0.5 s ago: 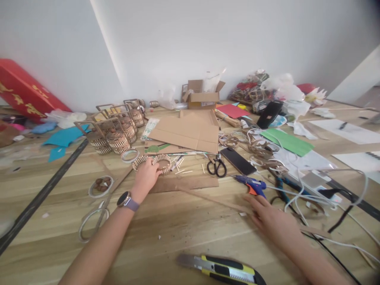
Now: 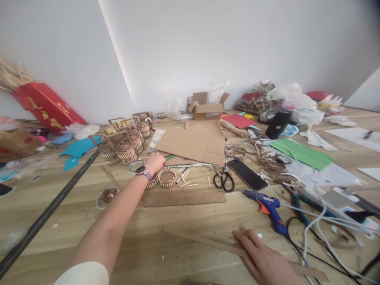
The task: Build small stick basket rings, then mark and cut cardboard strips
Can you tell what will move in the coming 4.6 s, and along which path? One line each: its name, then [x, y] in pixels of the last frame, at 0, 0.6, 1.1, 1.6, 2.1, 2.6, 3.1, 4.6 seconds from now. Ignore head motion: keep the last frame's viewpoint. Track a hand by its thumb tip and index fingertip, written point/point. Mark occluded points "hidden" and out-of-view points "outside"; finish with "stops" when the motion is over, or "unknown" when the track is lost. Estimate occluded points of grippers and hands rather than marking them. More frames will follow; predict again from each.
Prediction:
narrow cardboard strip: [239, 251] [220, 246] [212, 249] stops
narrow cardboard strip: hidden [156, 174] [172, 242] [163, 247] [119, 243] [177, 221] [144, 249] [150, 266]
black scissors: [224, 178] [224, 178] [224, 178] [224, 178] [224, 178] [225, 182] [253, 231] [240, 244]
left hand: [167, 164]/[167, 159] [148, 181]/[142, 183] [128, 284]/[112, 282] unknown
right hand: [246, 249]/[232, 236] [222, 252]/[216, 239] [215, 239]/[213, 229] [217, 262]/[223, 258] [213, 216]/[215, 218] [222, 186]/[227, 187] [245, 246]/[238, 221] [223, 236]/[229, 237]

